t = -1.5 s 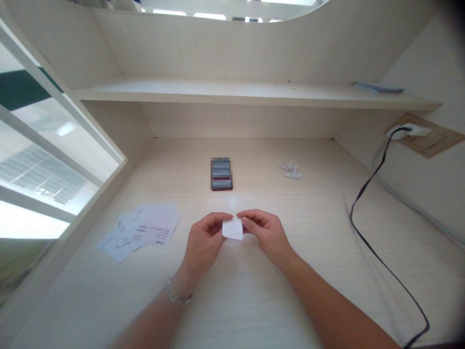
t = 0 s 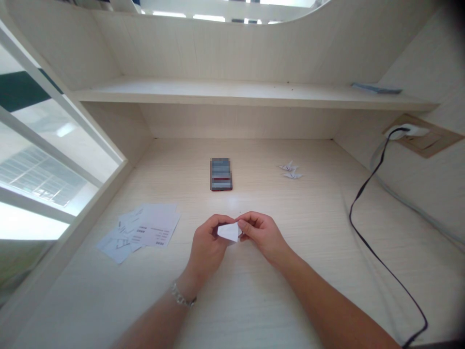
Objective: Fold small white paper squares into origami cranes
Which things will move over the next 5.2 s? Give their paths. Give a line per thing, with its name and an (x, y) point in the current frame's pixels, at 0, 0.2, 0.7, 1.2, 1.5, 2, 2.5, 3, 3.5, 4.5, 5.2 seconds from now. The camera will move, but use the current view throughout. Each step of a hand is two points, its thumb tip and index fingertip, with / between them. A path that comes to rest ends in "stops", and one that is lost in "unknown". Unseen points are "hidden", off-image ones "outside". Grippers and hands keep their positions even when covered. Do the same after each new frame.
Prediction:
left hand: (234, 230)/(235, 223) (235, 232)/(236, 223) (232, 225)/(236, 220) (234, 229)/(235, 221) (229, 224)/(234, 219) (238, 227)/(242, 223) (228, 222)/(231, 215) (232, 226)/(234, 216) (236, 225)/(237, 218) (239, 227)/(239, 216) (238, 225)/(241, 228)
right hand: (239, 223)/(236, 224) (239, 224)/(236, 224) (239, 222)/(236, 224) (241, 223)/(238, 224) (241, 224)/(238, 227) (241, 224)/(237, 228) (241, 222)/(240, 214) (237, 227)/(232, 220) (240, 226)/(236, 221) stops

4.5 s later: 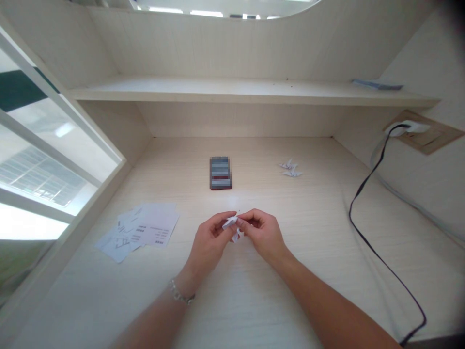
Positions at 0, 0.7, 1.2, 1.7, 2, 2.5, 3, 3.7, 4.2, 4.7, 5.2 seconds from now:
small white folded origami paper: (232, 226) (232, 232) (236, 238) (230, 225) (230, 224) (227, 224) (226, 223) (225, 222) (223, 221) (222, 220) (219, 219)
left hand: (237, 226)/(238, 215) (236, 224)/(240, 226) (239, 233)/(241, 239) (231, 223)/(232, 213) (230, 225)/(232, 213) (229, 227)/(231, 214) (226, 226)/(228, 212) (225, 227)/(227, 211) (221, 225)/(224, 209) (222, 225)/(223, 209) (219, 223)/(219, 207)
right hand: (237, 221)/(237, 222) (237, 225)/(235, 222) (238, 222)/(235, 223) (235, 222)/(237, 223) (234, 223)/(236, 231) (233, 222)/(234, 234) (230, 227)/(230, 237) (228, 231)/(229, 240) (228, 237)/(227, 240) stops

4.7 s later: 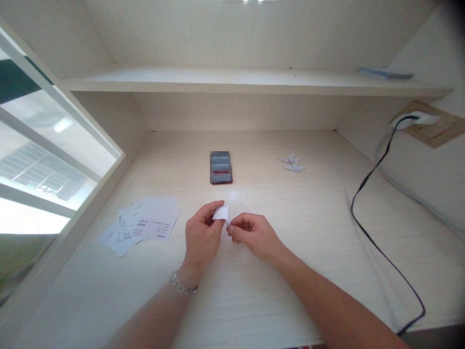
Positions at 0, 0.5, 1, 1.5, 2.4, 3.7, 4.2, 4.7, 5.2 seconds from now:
small white folded origami paper: (222, 214) (220, 213) (222, 214) (223, 214) (228, 217) (232, 223) stops
left hand: (223, 219)/(223, 203) (220, 217)/(220, 202) (220, 220)/(221, 203) (223, 219)/(224, 203) (230, 220)/(231, 206) (236, 224)/(237, 215) (237, 221)/(236, 215) (235, 224)/(233, 217) (234, 216)/(235, 219)
right hand: (229, 230)/(229, 231) (229, 232)/(229, 232) (228, 231)/(230, 232) (229, 228)/(230, 231) (235, 217)/(235, 225) (239, 219)/(236, 214) (239, 219)/(238, 217) (239, 220)/(238, 214) (238, 217)/(236, 218)

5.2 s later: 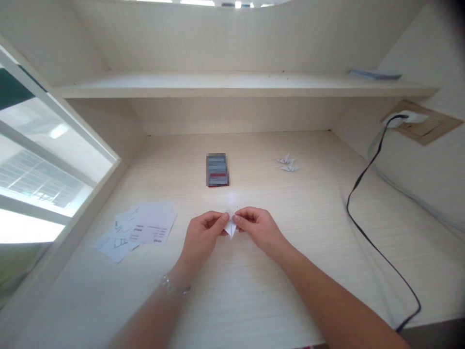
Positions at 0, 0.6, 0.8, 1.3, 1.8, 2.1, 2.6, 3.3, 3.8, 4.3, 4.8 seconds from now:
left hand: (230, 218)/(232, 221) (223, 214)/(227, 218) (221, 211)/(226, 218) (233, 222)/(232, 218) (231, 221)/(231, 213) (231, 221)/(231, 218) (229, 224)/(228, 216) (226, 223)/(227, 219) (224, 215)/(229, 213) (229, 218)/(234, 217) (232, 220)/(235, 218)
right hand: (234, 219)/(233, 220) (231, 227)/(230, 231) (233, 221)/(232, 225) (235, 217)/(234, 216) (236, 216)/(234, 217) (235, 218)/(232, 217) (235, 222)/(236, 215) (235, 222)/(231, 218) (236, 215)/(234, 217) (237, 217)/(236, 220) (237, 217)/(236, 221)

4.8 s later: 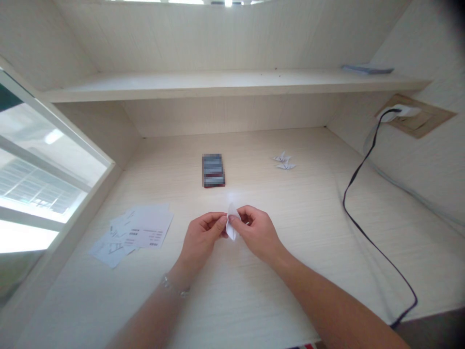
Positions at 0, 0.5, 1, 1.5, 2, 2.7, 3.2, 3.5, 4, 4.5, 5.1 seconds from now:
small white folded origami paper: (231, 223) (228, 224) (230, 228) (229, 231) (232, 235) (233, 238) (232, 239) (232, 239) (233, 236) (234, 242) (232, 226)
left hand: (227, 221)/(231, 218) (225, 217)/(226, 219) (229, 220)/(226, 221) (229, 223)/(227, 226) (235, 227)/(234, 232) (235, 228)/(235, 233) (235, 229)/(234, 234) (235, 230)/(233, 235) (236, 230)/(234, 235) (238, 231)/(235, 238) (228, 223)/(230, 221)
right hand: (232, 217)/(232, 222) (231, 216)/(223, 219) (230, 217)/(225, 224) (230, 220)/(226, 218) (228, 223)/(228, 221) (229, 220)/(226, 219) (229, 221)/(226, 220) (230, 219)/(226, 222) (234, 213)/(227, 216) (230, 226)/(230, 227) (232, 218)/(231, 221)

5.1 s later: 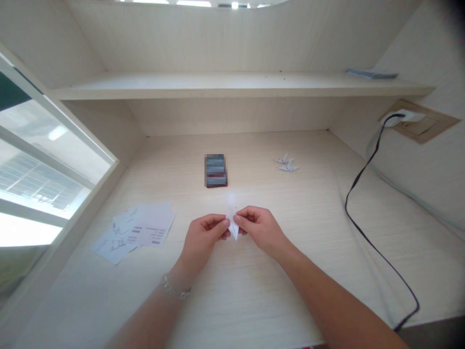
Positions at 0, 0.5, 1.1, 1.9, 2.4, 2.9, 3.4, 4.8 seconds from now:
small white folded origami paper: (234, 226) (233, 227) (232, 223) (234, 216) (234, 215) (237, 213) (238, 211) (235, 216)
right hand: (234, 218)/(233, 221) (233, 219)/(232, 223) (233, 220)/(233, 219) (234, 217)/(236, 217) (236, 215)/(237, 215) (237, 212)/(238, 214) (240, 210)/(240, 212) (236, 214)/(236, 215)

